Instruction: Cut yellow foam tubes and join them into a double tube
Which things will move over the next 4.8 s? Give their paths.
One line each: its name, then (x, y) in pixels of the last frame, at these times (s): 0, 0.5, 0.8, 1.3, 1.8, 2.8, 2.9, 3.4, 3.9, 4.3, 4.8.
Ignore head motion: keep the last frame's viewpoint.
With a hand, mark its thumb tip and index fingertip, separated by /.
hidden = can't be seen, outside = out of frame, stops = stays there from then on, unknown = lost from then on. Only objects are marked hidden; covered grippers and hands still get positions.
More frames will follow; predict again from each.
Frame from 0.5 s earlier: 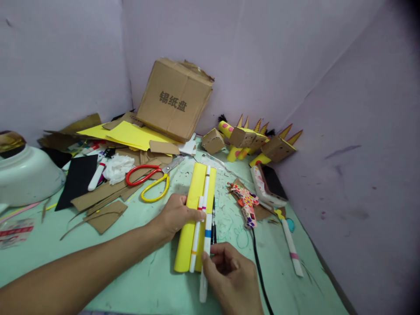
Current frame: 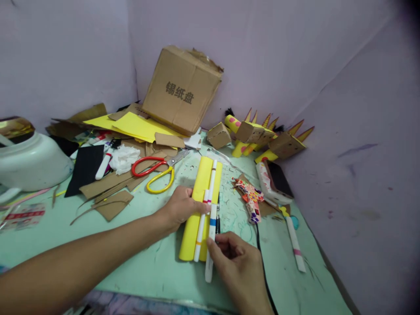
white stick with blue band: (211, 242) (212, 240) (212, 241) (211, 241) (210, 241) (211, 237) (211, 237) (212, 238) (213, 237) (212, 236) (226, 204)
right hand: (209, 239)/(209, 246) (208, 241)/(210, 250) (208, 241)/(210, 250) (208, 242)/(212, 249) (209, 262)/(204, 245) (211, 270)/(208, 250) (210, 268)/(209, 249) (207, 261)/(209, 249) (209, 263)/(209, 248) (209, 261)/(209, 248) (221, 227)/(224, 214)

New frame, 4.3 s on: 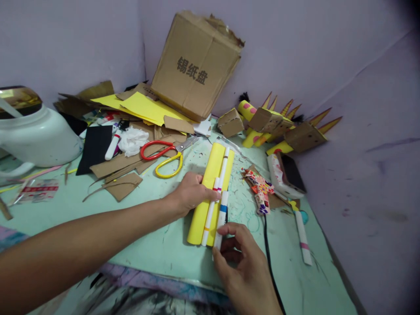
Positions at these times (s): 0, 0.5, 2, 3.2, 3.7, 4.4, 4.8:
white stick with blue band: (220, 223) (236, 193) (229, 175) stops
right hand: (217, 246)/(217, 235) (230, 215)/(234, 203) (224, 193)/(227, 182) (228, 189)/(229, 185) (225, 191)/(231, 188) stops

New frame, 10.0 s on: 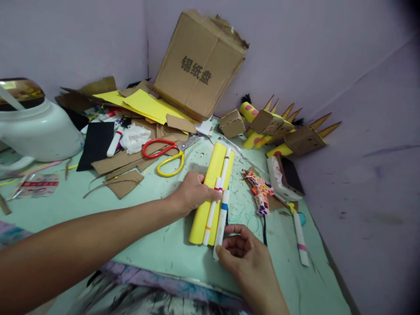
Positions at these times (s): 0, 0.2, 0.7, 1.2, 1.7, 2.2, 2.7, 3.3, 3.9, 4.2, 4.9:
white stick with blue band: (221, 224) (222, 224) (222, 224) (222, 224) (221, 224) (221, 225) (221, 226) (221, 226) (220, 226) (266, 215) (276, 214)
white stick with brown and magenta bands: (224, 170) (224, 170) (224, 170) (224, 170) (224, 170) (225, 169) (225, 169) (224, 169) (226, 169) (227, 170) (235, 166)
right hand: (216, 247)/(222, 234) (216, 246)/(221, 234) (216, 245)/(221, 235) (215, 244)/(221, 234) (216, 245)/(221, 234) (217, 246)/(222, 235) (216, 249)/(222, 236) (216, 250)/(220, 235) (217, 250)/(221, 236) (265, 236)/(269, 225) (285, 223)/(281, 216)

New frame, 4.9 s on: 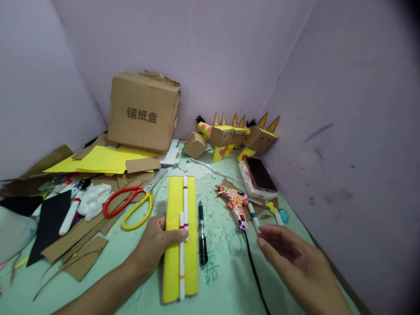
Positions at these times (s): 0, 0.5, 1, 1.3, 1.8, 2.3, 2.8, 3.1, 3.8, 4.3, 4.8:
yellow foam tube: (181, 236) (182, 231) (189, 220) (191, 221) (202, 214) (205, 212) (194, 221) (184, 219) (193, 209) (220, 200) (207, 201)
white stick with red and orange bands: (182, 255) (183, 245) (185, 229) (183, 231) (162, 217) (165, 204) stops
white stick with brown and magenta bands: (186, 205) (184, 205) (187, 203) (182, 206) (169, 202) (178, 190) (187, 179) stops
left hand: (192, 234)/(188, 231) (191, 228)/(194, 224) (191, 210)/(175, 197) (185, 204)/(179, 201) (181, 197)/(177, 193) unknown
right hand: (256, 240)/(255, 231) (186, 236)/(187, 225) (190, 225)/(191, 215) (194, 225)/(192, 215) (205, 215)/(203, 207) (210, 210)/(208, 202) (204, 224)/(191, 216) (190, 263)/(192, 210) (208, 232)/(210, 203) (212, 214)/(223, 193) (206, 222)/(216, 194)

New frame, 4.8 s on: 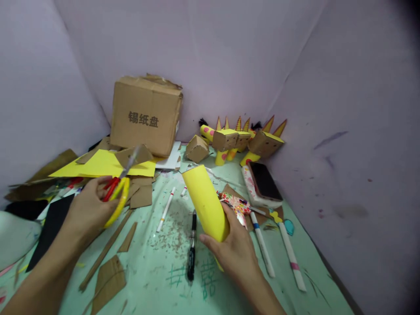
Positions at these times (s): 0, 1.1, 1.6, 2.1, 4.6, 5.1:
yellow foam tube: (207, 210) (190, 256) (189, 256) (181, 262) (226, 218) (238, 227)
scissors with red and yellow handles: hidden (157, 227) (156, 225) (146, 229) (170, 244) (154, 242)
right hand: (205, 233)/(217, 203) (193, 251)/(181, 234) (187, 257)/(184, 243) (177, 266)/(176, 258) (222, 225)/(222, 216) (237, 231)/(224, 210)

